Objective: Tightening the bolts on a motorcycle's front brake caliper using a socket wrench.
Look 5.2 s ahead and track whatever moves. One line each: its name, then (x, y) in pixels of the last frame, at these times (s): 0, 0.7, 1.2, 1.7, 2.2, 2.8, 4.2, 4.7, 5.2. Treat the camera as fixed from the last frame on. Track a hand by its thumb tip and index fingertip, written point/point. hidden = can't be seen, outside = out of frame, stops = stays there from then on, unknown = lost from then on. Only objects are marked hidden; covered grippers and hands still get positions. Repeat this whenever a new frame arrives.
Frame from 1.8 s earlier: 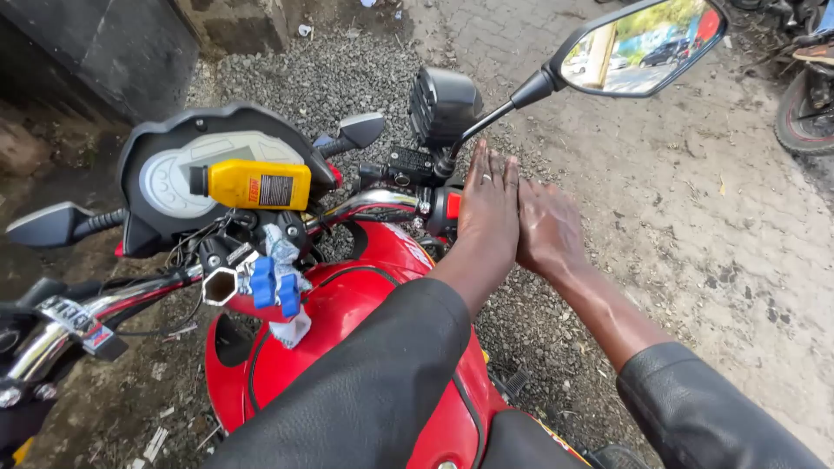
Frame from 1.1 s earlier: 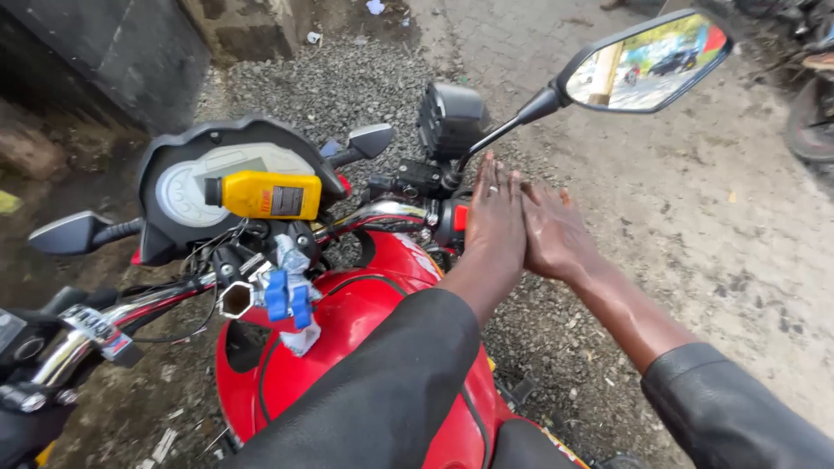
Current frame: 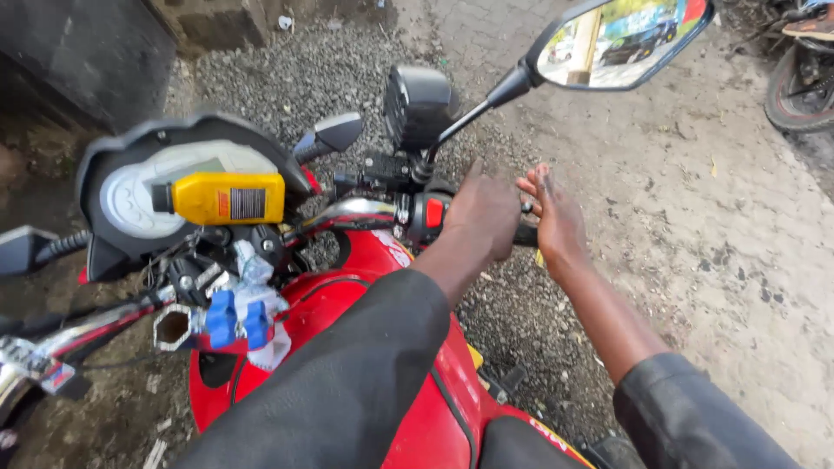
left hand: (513, 237)/(509, 206) (534, 268)/(514, 184) (525, 265)/(508, 182) (521, 242)/(511, 186) (510, 241)/(500, 223) (518, 243)/(508, 190) (514, 235)/(511, 181) (513, 234)/(510, 225) (518, 244)/(506, 207)
right hand: (543, 164)/(530, 173) (516, 180)/(515, 182) (509, 181)/(511, 186) (512, 187)/(516, 193) (517, 179)/(518, 190) (516, 176)/(515, 185) (510, 185)/(513, 194) (517, 179)/(525, 186) (515, 177)/(517, 186)

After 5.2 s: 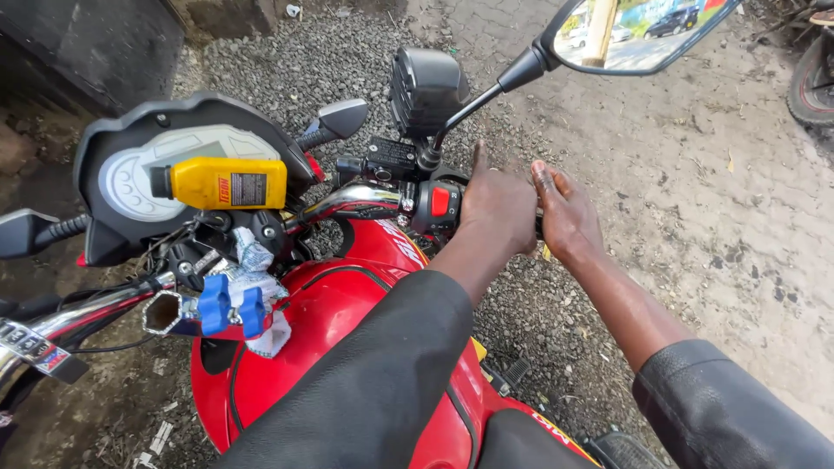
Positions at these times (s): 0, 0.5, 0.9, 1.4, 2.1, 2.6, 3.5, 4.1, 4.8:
left hand: (533, 232)/(520, 194) (529, 221)/(530, 208) (535, 250)/(539, 154) (533, 223)/(528, 200) (553, 276)/(534, 196) outside outside outside outside
right hand: (531, 161)/(532, 171) (529, 162)/(530, 173) (543, 160)/(536, 175) (531, 161)/(529, 171) (535, 189)/(519, 157) (498, 233)/(502, 211) outside (493, 236)/(521, 184) outside

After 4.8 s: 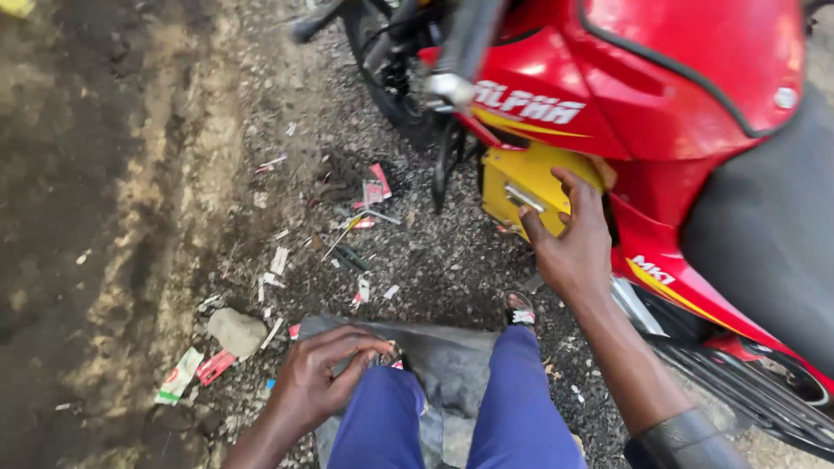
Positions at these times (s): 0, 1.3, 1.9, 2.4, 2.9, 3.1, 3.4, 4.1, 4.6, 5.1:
Y-shaped metal socket wrench: (367, 211) (367, 211) (366, 202) (378, 230) (405, 208) (439, 179) (472, 125) (471, 106) (474, 100) (473, 99)
left hand: (373, 351)/(392, 344) (269, 100)/(281, 91) (312, 95)/(327, 91) (350, 122)/(363, 110) (392, 91)/(381, 59) stops
right hand: (528, 209)/(555, 169) (286, 68)/(315, 65) (350, 153)/(359, 154) (372, 219)/(361, 205) (390, 180)/(386, 190) (396, 133)/(403, 125) (400, 86)/(407, 89) (395, 74)/(398, 78) (392, 72)/(403, 79) (398, 71)/(404, 82)

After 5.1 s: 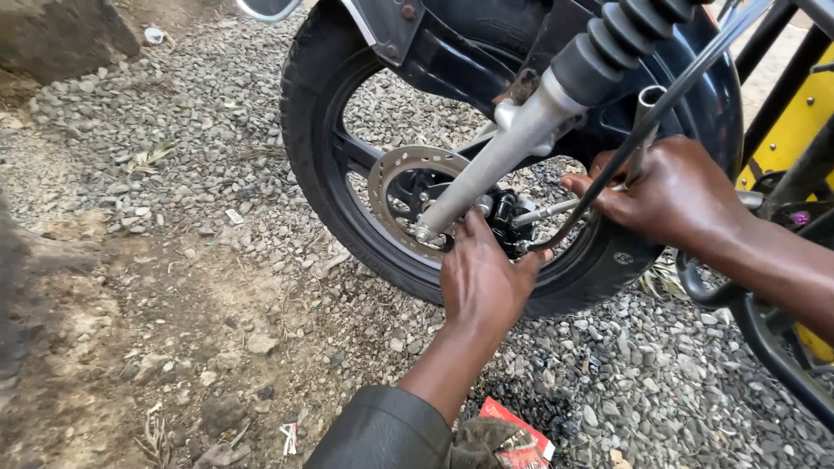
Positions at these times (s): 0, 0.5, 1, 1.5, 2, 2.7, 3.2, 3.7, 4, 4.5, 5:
Y-shaped metal socket wrench: (628, 188) (628, 186) (627, 186) (629, 186) (631, 185) (593, 392) outside outside outside stops
left hand: (541, 254)/(470, 212) (538, 254)/(470, 211) (538, 254)/(471, 211) (539, 254)/(465, 208) (539, 251)/(468, 207) (538, 258)/(466, 205) (530, 268)/(468, 201) (546, 378)/(468, 315) outside unknown
right hand: (571, 186)/(593, 202) (568, 187)/(590, 195) (584, 201)/(570, 197) (613, 183)/(594, 197) (605, 171)/(600, 190) (611, 412)/(601, 420) outside outside outside unknown

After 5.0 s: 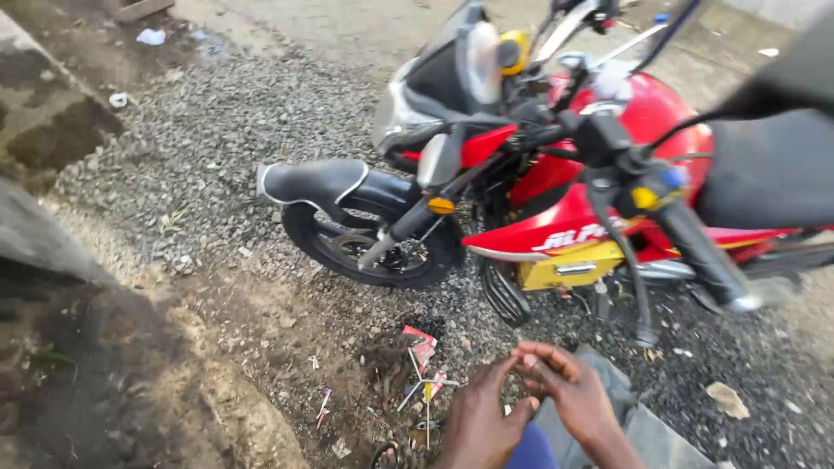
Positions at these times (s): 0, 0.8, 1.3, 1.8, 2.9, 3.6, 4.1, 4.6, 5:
left hand: (531, 403)/(515, 355) outside outside/(810, 87) (744, 48)/(709, 19) (629, 20)/outside (619, 27)/outside (606, 41)/outside (602, 42)/outside (598, 45)/outside
right hand: (528, 361)/(518, 349) (800, 257)/(774, 249) (793, 114)/(773, 105) (715, 17)/(700, 8) (633, 12)/outside outside (636, 1)/outside outside (627, 9)/outside

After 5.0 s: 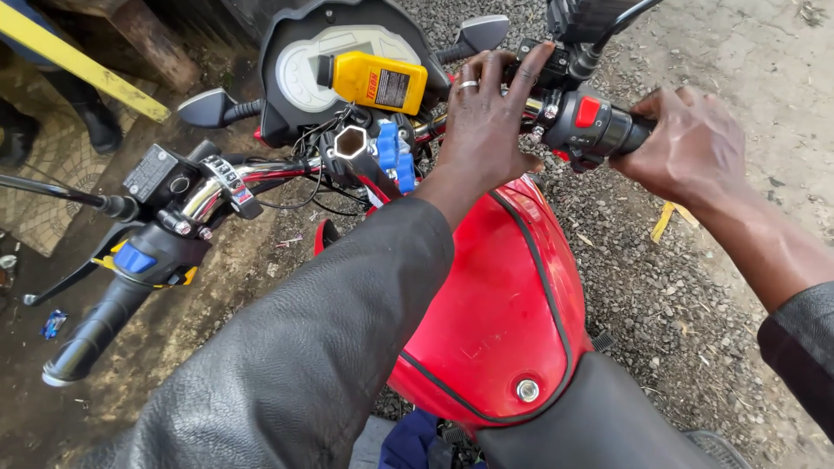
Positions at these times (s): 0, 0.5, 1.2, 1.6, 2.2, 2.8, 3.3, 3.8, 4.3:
left hand: (535, 166)/(547, 43) (535, 164)/(545, 45) (536, 163)/(545, 45) (538, 164)/(546, 45) (564, 163)/(539, 45) (610, 189)/(631, 135) (618, 171)/(632, 136) (620, 166)/(651, 120) (621, 168)/(653, 115)
right hand: (612, 157)/(641, 120) (613, 153)/(644, 123) (594, 151)/(638, 87) (611, 152)/(642, 125) (596, 186)/(635, 85) (616, 170)/(664, 139) (611, 167)/(662, 138) (613, 168)/(652, 135) (610, 170)/(651, 145)

